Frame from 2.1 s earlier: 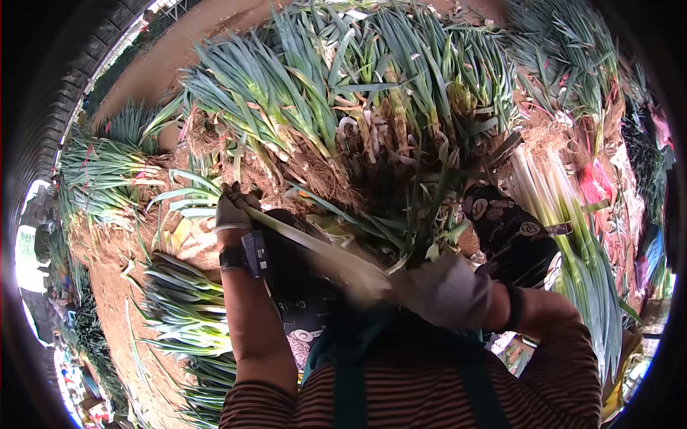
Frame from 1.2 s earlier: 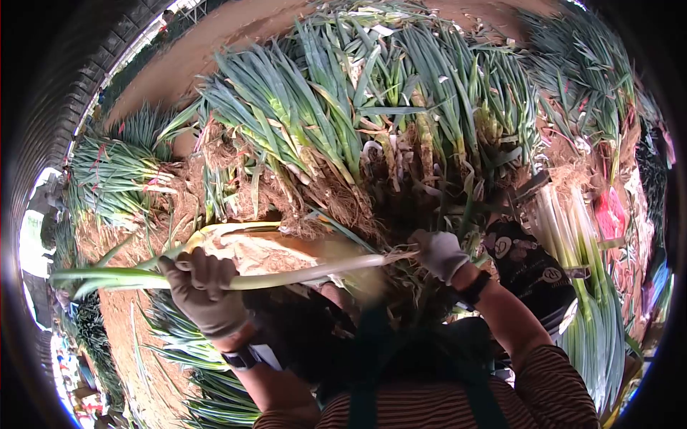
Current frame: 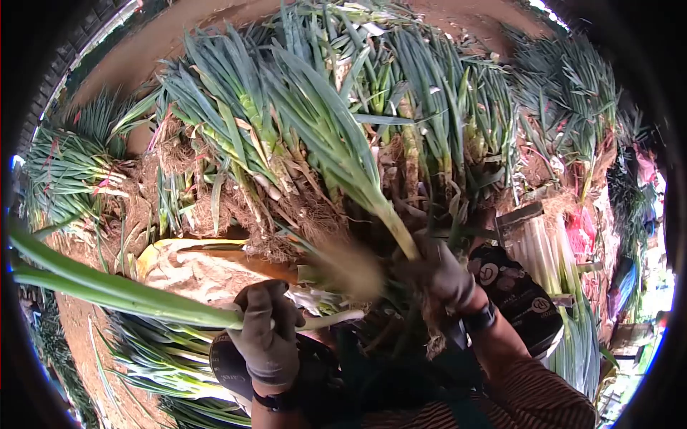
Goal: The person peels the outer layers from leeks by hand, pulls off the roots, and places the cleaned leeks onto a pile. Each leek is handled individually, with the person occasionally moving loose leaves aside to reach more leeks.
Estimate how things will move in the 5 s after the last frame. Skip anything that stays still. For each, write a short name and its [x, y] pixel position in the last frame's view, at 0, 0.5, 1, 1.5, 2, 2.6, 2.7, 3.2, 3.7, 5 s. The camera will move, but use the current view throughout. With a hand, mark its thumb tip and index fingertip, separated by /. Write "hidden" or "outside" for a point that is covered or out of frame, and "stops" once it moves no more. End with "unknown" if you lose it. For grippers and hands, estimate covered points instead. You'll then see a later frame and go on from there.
slender leek: [204, 315] [324, 274] [359, 324] [330, 285] [294, 276] [308, 271] [317, 270] [265, 297] [284, 304] [268, 332]
long leek with bushy roots: [365, 191] [356, 226] [382, 284] [356, 266] [322, 263] [347, 250] [351, 252] [359, 256] [316, 290] [293, 288]
left hand: [251, 288]/[280, 291] [387, 285]/[383, 271] [417, 353]/[401, 309] [381, 290]/[377, 295] [340, 273]/[339, 275] [357, 269]/[354, 270] [373, 275]/[366, 274] [305, 295]/[305, 270] [330, 296]/[337, 285] [326, 314]/[326, 308]
right hand: [396, 271]/[399, 265] [433, 374]/[450, 348] [398, 354]/[393, 347] [403, 322]/[402, 303] [452, 319]/[448, 314] [403, 324]/[416, 318] [401, 311]/[413, 302] [439, 318]/[447, 303] [374, 322]/[388, 305] [451, 273]/[459, 259]

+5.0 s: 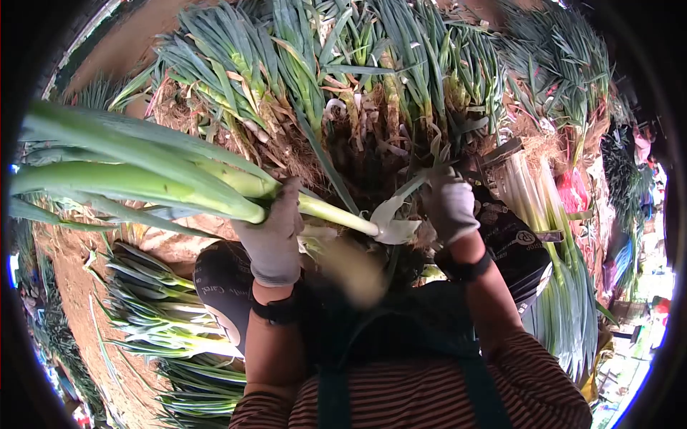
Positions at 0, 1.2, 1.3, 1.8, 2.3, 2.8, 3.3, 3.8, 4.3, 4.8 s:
slender leek: [236, 206] [200, 191] [203, 187] [210, 167] [207, 162] [267, 131] [527, 113] [591, 137] [637, 188] hidden
long leek with bushy roots: [268, 189] [197, 165] [196, 163] [207, 156] [212, 140] [280, 106] [532, 119] [596, 122] [645, 174] hidden
left hand: [289, 188]/[290, 183] [176, 146]/[182, 146] [173, 145]/[180, 143] [179, 134]/[186, 132] [187, 136]/[194, 135] [254, 101]/[264, 87] [460, 157]/[448, 143] [439, 201]/[430, 130] [576, 237]/[565, 164] [549, 170]/[553, 156]
right hand: [425, 189]/[433, 176] [487, 283]/[485, 273] [472, 274]/[477, 251] [426, 254]/[406, 231] [485, 236]/[483, 216] [331, 206]/[322, 149] [529, 81]/[482, 64] [610, 146]/[583, 115] [635, 222]/[637, 184] unknown

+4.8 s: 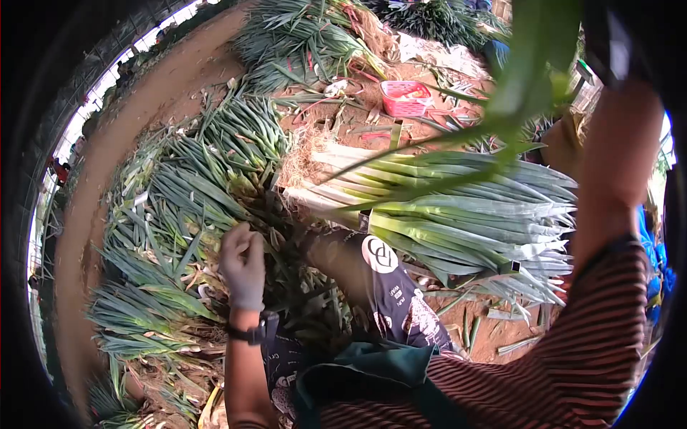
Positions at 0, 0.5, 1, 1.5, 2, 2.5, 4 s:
slender leek: [521, 86] [432, 180] [401, 186] [405, 183] [388, 199] [383, 200] hidden
long leek with bushy roots: [547, 64] [435, 170] [404, 177] [409, 175] [392, 193] [386, 191] hidden
left hand: [256, 239]/[247, 227] [345, 205]/[350, 187] [349, 205]/[354, 201] [355, 206]/[360, 205] [343, 199]/[350, 189] [346, 196]/[340, 190] [170, 352]/[170, 347]
right hand: [439, 3]/outside [476, 195]/[474, 187] [427, 205]/[424, 166] [442, 186]/[427, 185] [415, 209]/[411, 197] [402, 203]/[417, 203] [296, 344]/[291, 329]

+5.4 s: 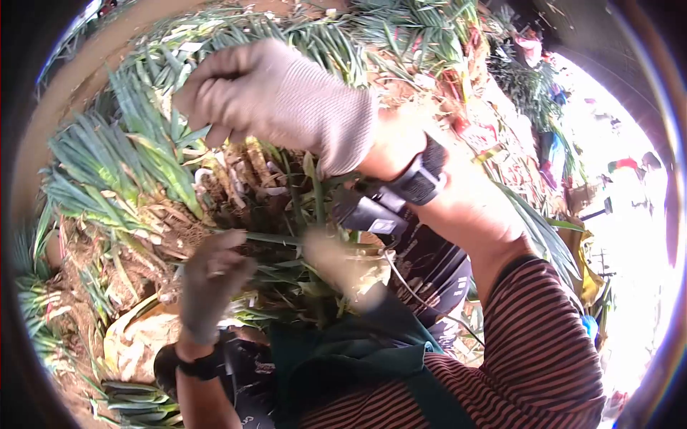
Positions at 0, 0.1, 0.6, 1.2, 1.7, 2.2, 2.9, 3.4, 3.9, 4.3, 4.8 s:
thick leek with broad leaves: [175, 180] [175, 180] [175, 180] [171, 185] [161, 198] [178, 186] [168, 193] [154, 246] [161, 241] [168, 240] [160, 180]
left hand: [249, 265]/[239, 238] [297, 278]/[284, 240] [133, 234]/[145, 221] [121, 245]/[134, 244] [161, 241]/[168, 238] [270, 272]/[278, 275] [204, 248]/[211, 238] [314, 277]/[318, 284] [239, 317]/[226, 311] [240, 307]/[228, 298] [324, 357]/[312, 356]
right hand: [193, 110]/[187, 109] [160, 139]/[162, 140] [267, 160]/[273, 170] [201, 231]/[211, 232] [242, 269]/[249, 247] [303, 276]/[300, 253] [318, 306]/[312, 334] [342, 330]/[326, 359] [327, 324]/[314, 345] [327, 323]/[304, 341] [317, 314]/[307, 313]

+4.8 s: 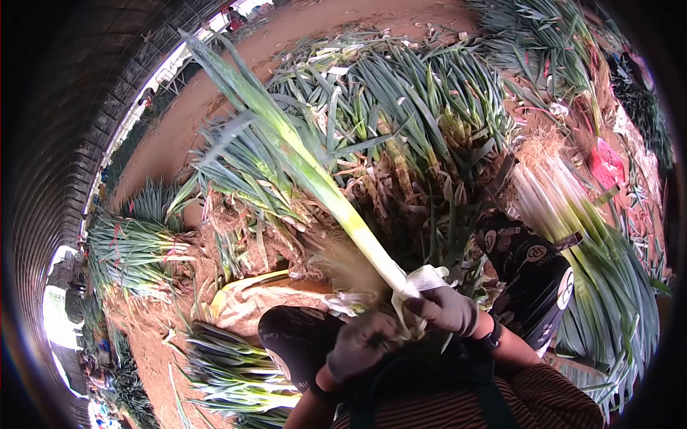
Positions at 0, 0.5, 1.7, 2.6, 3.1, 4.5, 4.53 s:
thick leek with broad leaves: [317, 182] [306, 208] [323, 184] [286, 234] [296, 214] [262, 307] [261, 307]
left hand: [400, 343]/[390, 337] [311, 224]/[312, 218] [437, 341]/[436, 333] [314, 267]/[328, 265] [365, 300]/[359, 290] [237, 283]/[247, 282] [235, 284]/[245, 283]
right hand: [408, 305]/[403, 305] [409, 294]/[406, 288] [406, 287]/[412, 267] [390, 311]/[389, 302] [410, 303]/[405, 291] [350, 330]/[341, 338] [354, 332]/[347, 343]

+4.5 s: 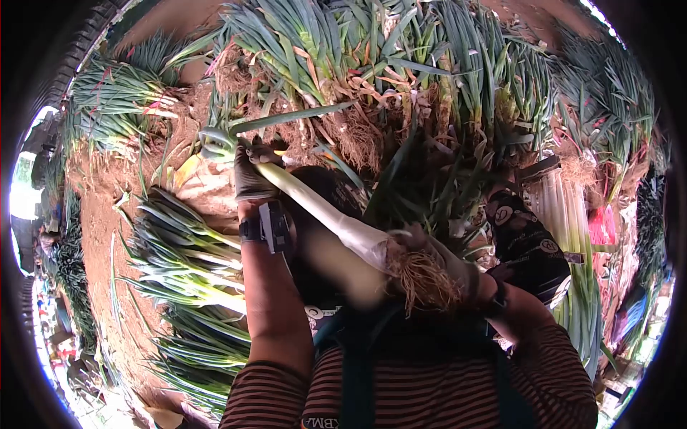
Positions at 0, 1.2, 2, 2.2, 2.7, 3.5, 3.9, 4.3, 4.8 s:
thick leek with broad leaves: [270, 172] [290, 170] [300, 172] [297, 171] [299, 167] [263, 214] [262, 214] [269, 212] [274, 219]
left hand: [236, 138]/[250, 141] [241, 130]/[250, 143] [248, 132]/[253, 142] [250, 130]/[254, 141] [254, 126]/[259, 136] [248, 210]/[254, 199] [246, 217]/[249, 196] [252, 215]/[256, 195] [274, 227]/[259, 213]
right hand: [409, 240]/[376, 252] [441, 248]/[443, 237] [473, 287]/[514, 272] [442, 269]/[471, 259] [487, 339]/[500, 337] [382, 187]/[387, 171] [371, 189]/[370, 175] [365, 188]/[370, 176] [450, 143]/[438, 152]

